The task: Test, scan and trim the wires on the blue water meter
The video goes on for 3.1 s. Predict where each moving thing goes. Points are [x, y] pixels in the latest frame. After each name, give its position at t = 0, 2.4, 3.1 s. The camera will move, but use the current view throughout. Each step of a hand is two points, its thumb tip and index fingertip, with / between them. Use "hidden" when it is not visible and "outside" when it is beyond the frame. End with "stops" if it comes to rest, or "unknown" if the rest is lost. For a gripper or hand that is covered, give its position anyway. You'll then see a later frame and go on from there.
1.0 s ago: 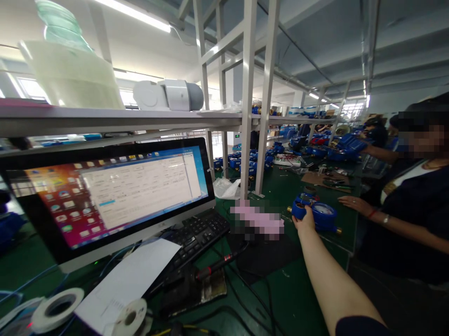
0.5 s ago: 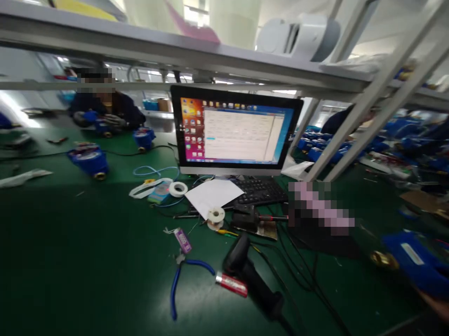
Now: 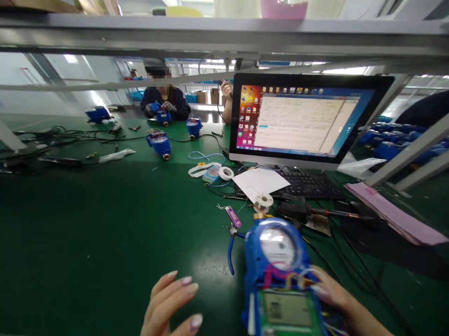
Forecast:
blue water meter: [279, 280] [215, 262] [214, 253]
test lead with green and yellow clips: hidden [201, 334] outside
left hand: [195, 319]/[196, 314] [210, 309]/[217, 310] [214, 293]/[217, 290]
right hand: [286, 280]/[264, 272] outside [264, 315]/[258, 318]

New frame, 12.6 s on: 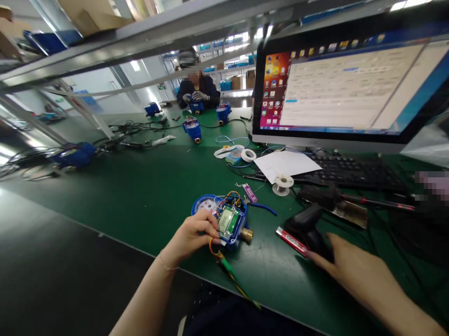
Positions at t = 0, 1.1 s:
black barcode scanner: [309, 233] [286, 257]
right hand: [319, 247]/[329, 238] [301, 283]/[291, 274]

